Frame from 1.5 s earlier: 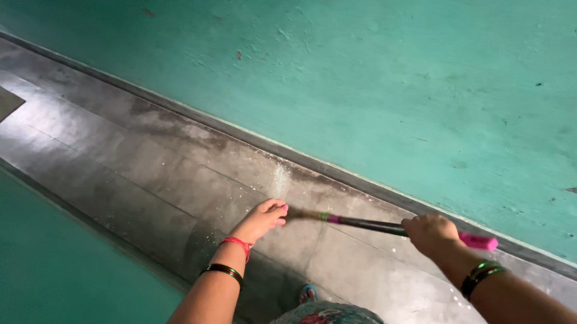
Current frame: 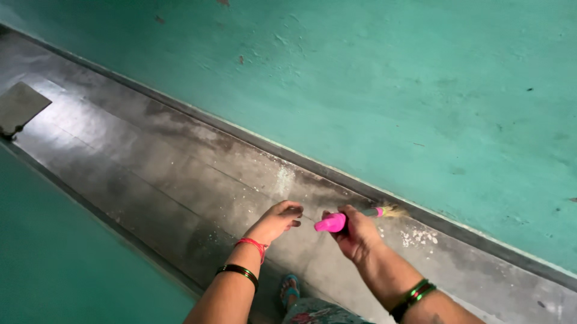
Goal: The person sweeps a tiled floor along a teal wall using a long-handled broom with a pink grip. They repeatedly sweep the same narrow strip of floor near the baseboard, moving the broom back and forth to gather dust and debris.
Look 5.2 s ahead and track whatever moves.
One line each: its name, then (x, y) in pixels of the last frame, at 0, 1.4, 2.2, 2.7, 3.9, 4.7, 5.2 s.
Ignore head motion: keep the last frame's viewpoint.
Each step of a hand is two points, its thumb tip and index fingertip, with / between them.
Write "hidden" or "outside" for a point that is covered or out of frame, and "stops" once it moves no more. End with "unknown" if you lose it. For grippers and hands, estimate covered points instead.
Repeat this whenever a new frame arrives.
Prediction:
long-handled broom with pink grip: (365, 213) (342, 220) (361, 224) (337, 240) (305, 200) (274, 196) (299, 211)
left hand: (299, 212)/(302, 210) (253, 196)/(259, 196) (252, 196)/(257, 194) (252, 194)/(257, 194) (271, 187)/(281, 187) (237, 198)/(243, 198) (241, 201)/(247, 201)
right hand: (342, 207)/(339, 211) (371, 250)/(372, 244) (399, 259)/(396, 246) (387, 268)/(380, 254) (295, 212)/(297, 217) (279, 217)/(283, 221) (308, 246)/(313, 237)

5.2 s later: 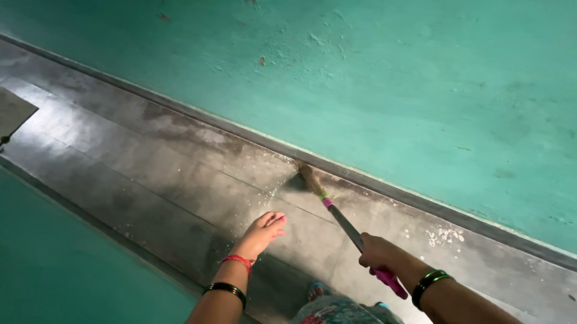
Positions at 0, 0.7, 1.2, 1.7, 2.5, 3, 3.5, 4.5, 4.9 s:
long-handled broom with pink grip: (343, 222) (394, 233) (330, 175) (314, 200) (382, 253) (403, 236) (406, 206) (338, 251) (352, 270)
left hand: (283, 219)/(284, 216) (326, 219)/(326, 217) (293, 220)/(295, 219) (272, 228)/(272, 226) (303, 236)/(298, 232) (328, 238)/(321, 232) (331, 238)/(321, 233) (299, 253)/(291, 248) (302, 250)/(294, 244)
right hand: (361, 260)/(363, 249) (390, 224)/(390, 227) (334, 178)/(327, 176) (356, 240)/(339, 216) (430, 252)/(422, 240) (459, 228)/(450, 223) (458, 219)/(450, 206) (372, 240)/(369, 240) (389, 264)/(385, 259)

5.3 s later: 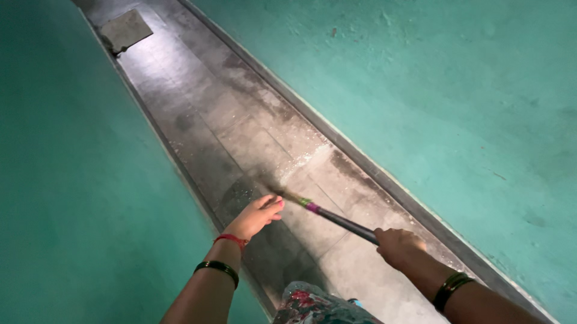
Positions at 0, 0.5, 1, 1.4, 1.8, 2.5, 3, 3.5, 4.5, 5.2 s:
long-handled broom with pink grip: (343, 222) (352, 221) (295, 224) (311, 220) (306, 211) (325, 183) (374, 213) (329, 184) (324, 183) (318, 172)
left hand: (281, 203)/(279, 198) (295, 184)/(298, 181) (290, 159)/(294, 161) (281, 157)/(286, 160) (280, 159)/(286, 161) (326, 176)/(333, 180) (369, 175)/(381, 204) (310, 167)/(319, 173) (282, 157)/(290, 162) (282, 160)/(291, 165)
right hand: (377, 251)/(380, 240) (387, 244)/(388, 237) (330, 243)/(333, 235) (340, 244)/(344, 239) (345, 231)/(349, 221) (328, 195)/(326, 200) (374, 196)/(369, 192) (315, 183)/(310, 184) (331, 224)/(338, 211) (318, 208)/(326, 200)

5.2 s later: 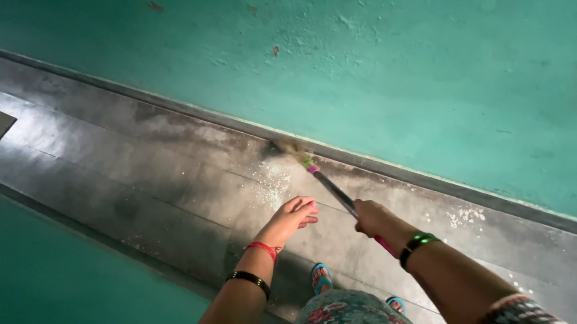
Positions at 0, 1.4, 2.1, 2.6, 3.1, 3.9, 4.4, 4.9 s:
long-handled broom with pink grip: (334, 190) (357, 217) (363, 235) (374, 242) (373, 228) (382, 215) (372, 241) (376, 240)
left hand: (310, 204)/(315, 202) (324, 204)/(328, 203) (337, 211)/(339, 210) (343, 213)/(345, 213) (343, 215)/(346, 215) (337, 216)/(339, 214) (355, 218)/(358, 216) (342, 220)/(344, 218)
right hand: (358, 226)/(358, 214) (395, 252)/(388, 232) (394, 266)/(388, 244) (411, 277)/(403, 258) (401, 267)/(400, 247) (420, 233)/(421, 225) (415, 251)/(415, 237) (419, 250)/(420, 240)

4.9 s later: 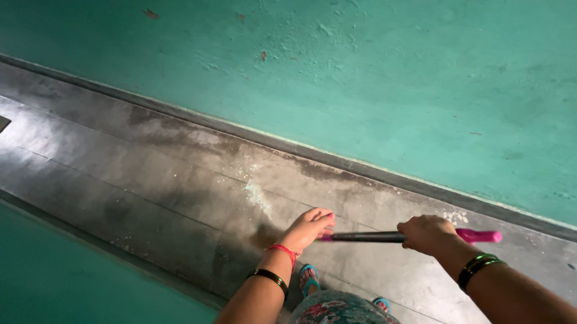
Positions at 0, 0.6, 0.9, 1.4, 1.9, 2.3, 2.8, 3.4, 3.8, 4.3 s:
long-handled broom with pink grip: (364, 237) (346, 237) (352, 207) (327, 252) (324, 228) (297, 252) (286, 233) (284, 224) (288, 239) (301, 241)
left hand: (332, 216)/(334, 215) (323, 210)/(325, 206) (290, 194)/(293, 192) (291, 195)/(290, 192) (277, 196)/(277, 192) (272, 196)/(273, 194) (267, 197)/(268, 196) (252, 197)/(254, 196) (258, 194)/(258, 192) (263, 195)/(265, 195)
right hand: (405, 247)/(407, 237) (390, 245)/(388, 235) (394, 222)/(396, 212) (368, 248)/(363, 240) (365, 238)/(368, 230) (330, 253)/(327, 241) (326, 239)/(323, 229) (324, 233)/(322, 223) (323, 242)/(320, 236) (332, 251)/(331, 240)

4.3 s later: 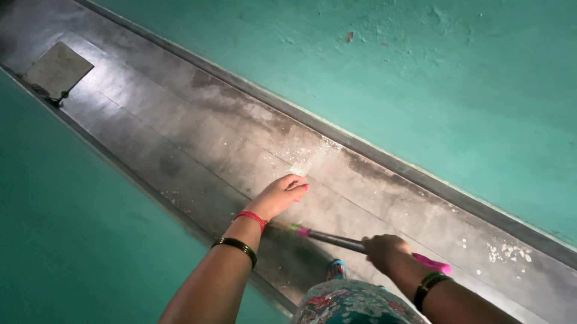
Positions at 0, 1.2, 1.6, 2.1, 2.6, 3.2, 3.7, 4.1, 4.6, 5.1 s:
long-handled broom with pink grip: (335, 240) (375, 210) (389, 207) (349, 189) (353, 193) (382, 210) (383, 202) (393, 212) (405, 220) (387, 245)
left hand: (308, 187)/(308, 186) (366, 199)/(367, 208) (366, 186)/(371, 192) (312, 170)/(317, 171) (326, 175)/(333, 173) (330, 179)/(333, 177) (321, 176)/(325, 175) (321, 175)/(325, 173) (324, 169)/(326, 167) (330, 173)/(331, 169)
right hand: (367, 259)/(368, 247) (373, 219)/(369, 226) (384, 192)/(379, 195) (340, 204)/(341, 211) (360, 226)/(365, 223) (408, 248)/(408, 238) (412, 243)/(409, 228) (416, 257)/(417, 245) (437, 269)/(433, 250) (437, 292)/(428, 267)

